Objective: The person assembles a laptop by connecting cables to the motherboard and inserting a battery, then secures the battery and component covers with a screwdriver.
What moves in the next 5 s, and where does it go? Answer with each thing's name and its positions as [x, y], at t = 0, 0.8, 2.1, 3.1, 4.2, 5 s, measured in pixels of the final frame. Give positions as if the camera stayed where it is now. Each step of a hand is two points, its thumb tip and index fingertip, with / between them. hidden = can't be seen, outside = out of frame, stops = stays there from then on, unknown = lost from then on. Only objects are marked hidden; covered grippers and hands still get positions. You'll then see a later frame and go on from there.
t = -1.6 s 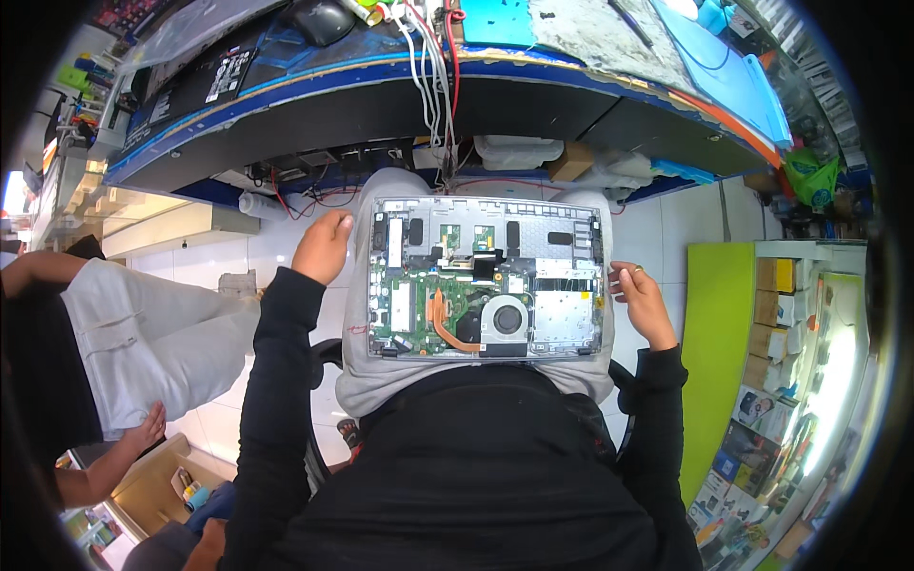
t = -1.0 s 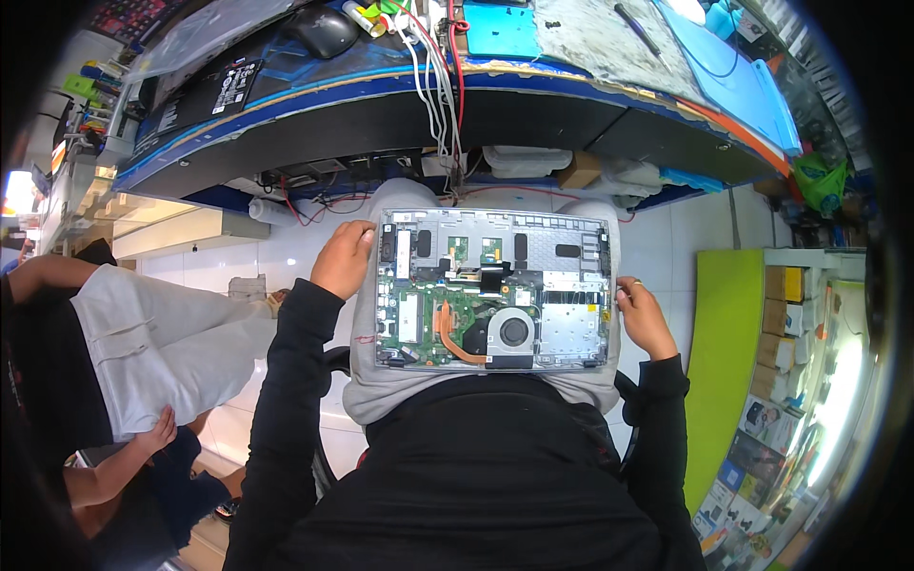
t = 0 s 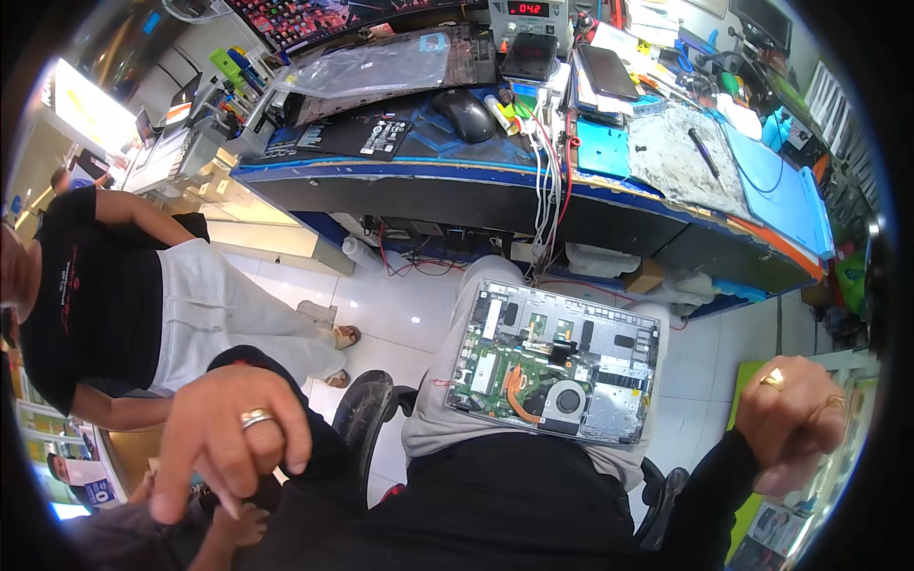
black laptop battery: [340, 137] [340, 137] [344, 140] [331, 135] [351, 151] [691, 291]
left hand: [217, 513]/[159, 529] [445, 315]/[446, 304] [375, 130]/[353, 166] [349, 131]/[349, 138] [295, 156]/[302, 169] [499, 375]/[506, 355]
right hand: [736, 505]/[808, 474] [673, 401]/[677, 393] [669, 323]/[702, 251] [661, 391]/[670, 367] [395, 151]/[423, 141] [707, 292]/[703, 265]

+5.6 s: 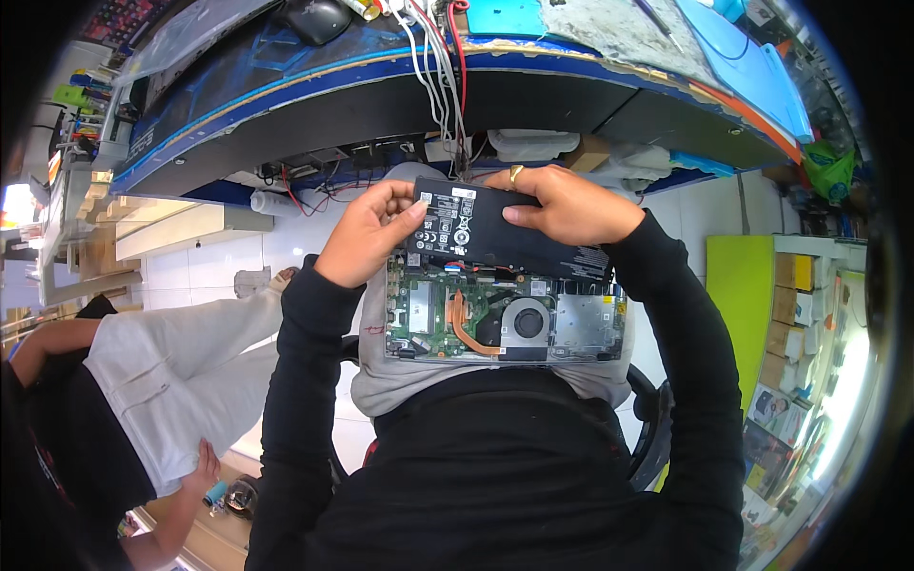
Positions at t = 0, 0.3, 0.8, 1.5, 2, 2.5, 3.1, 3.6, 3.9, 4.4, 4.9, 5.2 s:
black laptop battery: [507, 231] [487, 224] [507, 236] [513, 239] [507, 238] [514, 239] [520, 237] [519, 236] [519, 237] [518, 239] [519, 237] [511, 241]
left hand: [419, 204]/[426, 193] [417, 198]/[424, 196] [437, 218]/[438, 220] [447, 228]/[439, 204] [443, 225]/[433, 199] [445, 226]/[436, 200] stops
right hand: [508, 213]/[486, 187] [514, 209]/[505, 175] [576, 232]/[576, 210] [571, 227]/[564, 206] [566, 230]/[559, 206] [502, 281]/[490, 271] [482, 274]/[470, 271] [486, 272]/[472, 266] [485, 272]/[468, 269] [481, 269]/[472, 265] [494, 278]/[479, 272] [558, 260]/[546, 249]

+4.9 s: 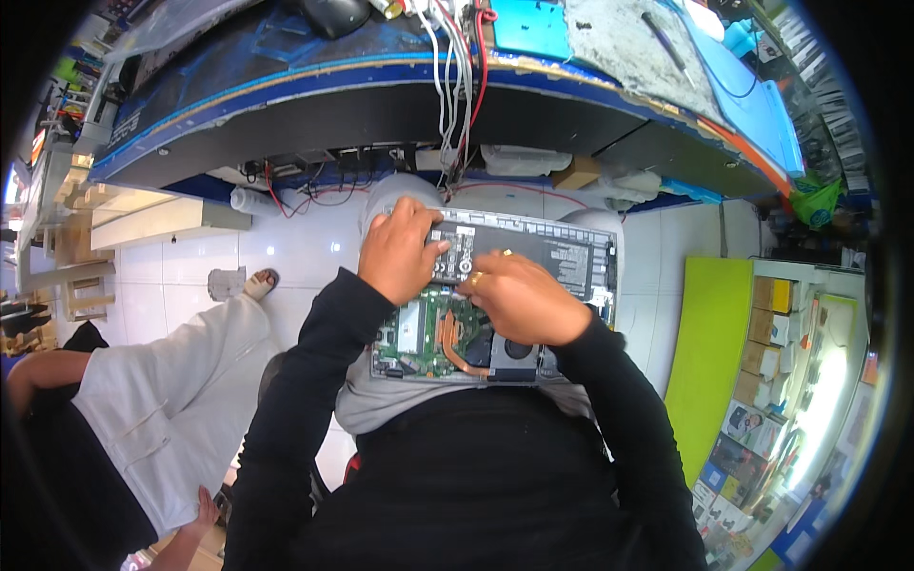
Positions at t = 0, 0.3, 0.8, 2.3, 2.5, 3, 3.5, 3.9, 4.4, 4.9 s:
left hand: [440, 243]/[437, 215] [434, 244]/[430, 219] [425, 237]/[429, 219] [435, 291]/[439, 236] [439, 296]/[442, 250] [452, 299]/[446, 287] [457, 296]/[451, 286] [429, 266]/[428, 213] [433, 271]/[431, 217] unknown
right hand: [488, 299]/[472, 291] [558, 286]/[545, 274] [538, 348]/[516, 312] [582, 302]/[591, 284] [581, 301]/[591, 284] [584, 299]/[595, 285] [584, 298]/[594, 284] [583, 299]/[593, 285] [490, 311]/[481, 303] [475, 305]/[470, 298]

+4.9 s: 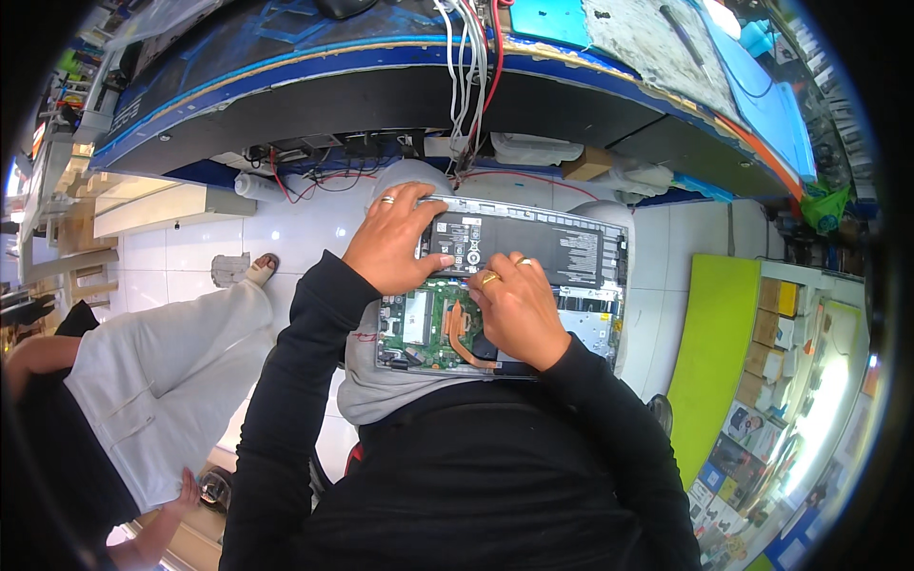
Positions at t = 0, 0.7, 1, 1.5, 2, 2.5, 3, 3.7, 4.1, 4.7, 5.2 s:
black laptop battery: [517, 248] [516, 250] [512, 244] [496, 253] [512, 249] stops
right hand: [484, 297]/[479, 290] [477, 300]/[472, 293] [465, 301]/[468, 288] [566, 87]/outside [655, 79]/[675, 52] [482, 304]/[480, 291] [482, 299]/[478, 290] [485, 297]/[481, 289] [487, 296]/[481, 289] [466, 305]/[475, 288] [484, 299]/[477, 291]

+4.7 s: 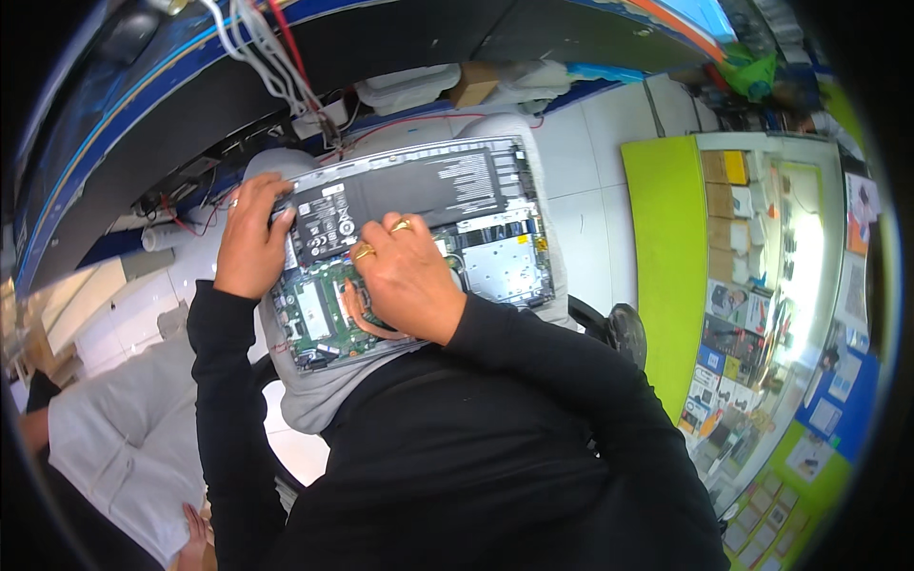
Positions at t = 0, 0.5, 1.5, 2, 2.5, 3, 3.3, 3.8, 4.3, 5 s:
right hand: [363, 278]/[364, 257] [379, 265]/[367, 260] [367, 279]/[371, 260] [366, 280]/[369, 260] [366, 281]/[371, 261] [375, 274]/[367, 263] [378, 273]/[368, 263] [379, 261]/[369, 256] [381, 261]/[371, 254] [387, 257]/[381, 248]

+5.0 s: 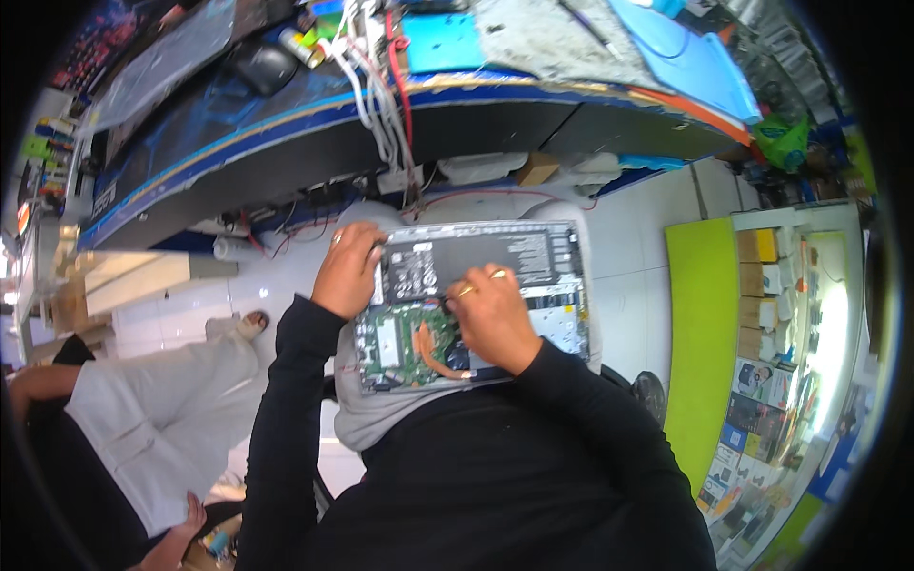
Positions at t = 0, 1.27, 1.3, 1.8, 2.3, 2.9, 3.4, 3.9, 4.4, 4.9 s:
left hand: [375, 254]/[382, 240] [379, 255]/[385, 239] [379, 255]/[385, 239] [380, 254]/[386, 239] [375, 246]/[383, 238] [374, 242]/[382, 234] [373, 244]/[381, 237] [376, 250]/[381, 239] [392, 275]/[384, 240] [388, 293]/[379, 240]
right hand: [458, 310]/[454, 302] [434, 322]/[431, 305] [435, 322]/[432, 305] [443, 317]/[440, 307] [446, 316]/[443, 308] [443, 315]/[436, 307] [449, 318]/[441, 307] [439, 322]/[437, 310] [519, 296]/[518, 281] [539, 267]/[551, 231]

